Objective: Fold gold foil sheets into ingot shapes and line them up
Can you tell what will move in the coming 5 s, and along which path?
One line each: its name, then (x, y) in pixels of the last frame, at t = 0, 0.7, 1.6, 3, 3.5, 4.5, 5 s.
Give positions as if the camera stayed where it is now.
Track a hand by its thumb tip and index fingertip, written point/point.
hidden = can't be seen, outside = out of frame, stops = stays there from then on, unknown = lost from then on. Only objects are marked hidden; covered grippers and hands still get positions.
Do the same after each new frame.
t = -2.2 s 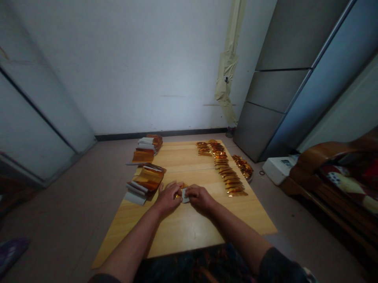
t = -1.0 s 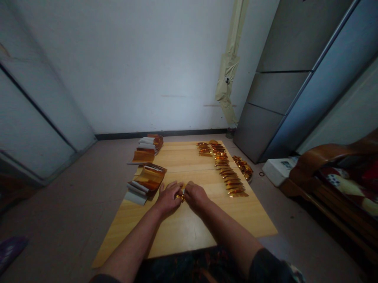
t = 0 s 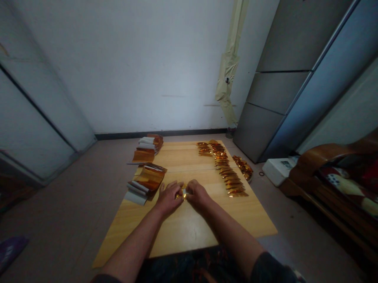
gold foil sheet: (183, 194) (185, 190) (186, 189) (184, 189) (184, 188) stops
left hand: (181, 197)/(184, 189) (184, 194)/(183, 190) (183, 192)/(184, 192) (181, 192)/(179, 194) (177, 188)/(181, 187) stops
right hand: (191, 195)/(188, 193) (192, 194)/(187, 194) (189, 195)/(189, 199) (188, 193)/(189, 195) (191, 188)/(189, 191) (193, 184)/(192, 185) (192, 184)/(192, 185)

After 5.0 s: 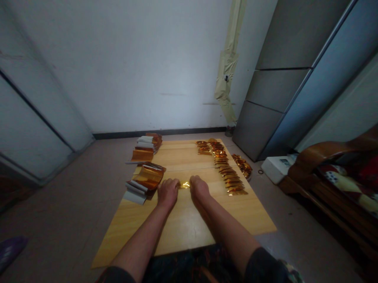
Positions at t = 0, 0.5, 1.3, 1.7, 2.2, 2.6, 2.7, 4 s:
left hand: (177, 185)/(179, 185) (177, 186)/(180, 187) (177, 187)/(180, 186) (175, 188)/(180, 186) (174, 188)/(181, 186) (178, 187)/(180, 186) (177, 187)/(180, 186) (181, 187)/(187, 183)
right hand: (192, 183)/(191, 184) (191, 183)/(190, 183) (184, 186)/(190, 180) (193, 185)/(190, 184) (194, 184)/(191, 184) (182, 186)/(190, 181) (185, 186)/(190, 181) (190, 185)/(187, 184)

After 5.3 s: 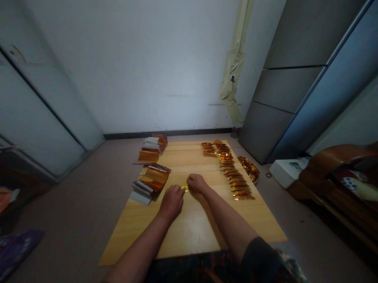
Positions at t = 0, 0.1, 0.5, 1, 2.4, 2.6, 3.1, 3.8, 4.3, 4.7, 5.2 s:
gold foil sheet: (184, 188) (184, 188) (182, 187) (183, 188) (188, 186) (188, 184) (190, 185) (190, 185) (189, 185) (190, 185) (193, 181)
left hand: (181, 194)/(185, 190) (180, 196)/(184, 191) (179, 195)/(180, 194) (181, 193)/(180, 193) (187, 186)/(185, 187) (188, 186)/(189, 185) (187, 186)/(193, 182) (185, 185)/(188, 181) (188, 186)/(186, 176) (187, 187)/(187, 176) (189, 180)/(184, 171)
right hand: (190, 183)/(187, 183) (190, 184)/(187, 184) (182, 189)/(185, 181) (190, 184)/(187, 183) (192, 189)/(191, 190) (192, 187)/(192, 188) (191, 186)/(191, 186) (196, 183)/(196, 186) (195, 184)/(196, 186) (197, 184)/(197, 186) (199, 181)/(197, 182)

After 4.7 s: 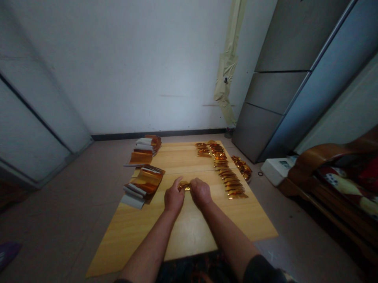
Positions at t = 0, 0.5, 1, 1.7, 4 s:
gold foil sheet: (184, 186) (187, 182) (203, 158) stops
left hand: (182, 188)/(181, 178) (183, 182)/(179, 173) (184, 185)/(182, 176) (184, 187)/(185, 179) (158, 184)/(155, 185)
right hand: (191, 185)/(191, 187) (193, 182)/(192, 183) (209, 160)/(209, 161) (211, 158)/(211, 157) (194, 181)/(193, 182)

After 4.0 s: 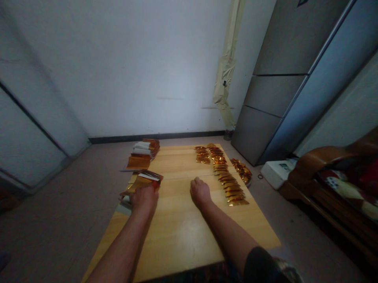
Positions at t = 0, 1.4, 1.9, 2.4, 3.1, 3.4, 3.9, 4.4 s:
gold foil sheet: (142, 186) (143, 184) (142, 180) (174, 188) (189, 198) (191, 203) (191, 206) (188, 199)
left hand: (156, 190)/(153, 191) (151, 188)/(151, 191) (152, 180)/(151, 185) (165, 181)/(164, 176) (183, 192)/(175, 178) (186, 200)/(185, 185) (182, 204)/(189, 195) (180, 200)/(186, 190)
right hand: (193, 186)/(192, 187) (193, 186)/(192, 186) (193, 186)/(192, 186) (191, 181)/(187, 188) (196, 184)/(195, 180) (197, 186)/(198, 175) (192, 186)/(188, 179) (189, 207)/(188, 200)

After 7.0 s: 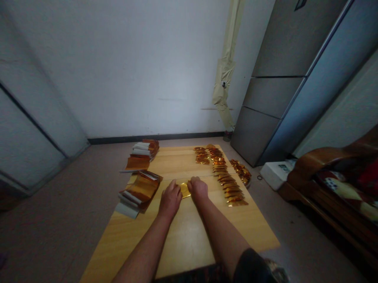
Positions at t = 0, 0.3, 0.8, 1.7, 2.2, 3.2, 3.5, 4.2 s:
right hand: (190, 182)/(191, 183) (189, 182)/(191, 183) (190, 182)/(191, 182) (190, 181)/(191, 182) (190, 182)/(191, 180) (191, 195)/(190, 190) (196, 192)/(192, 188) (196, 195)/(189, 194)

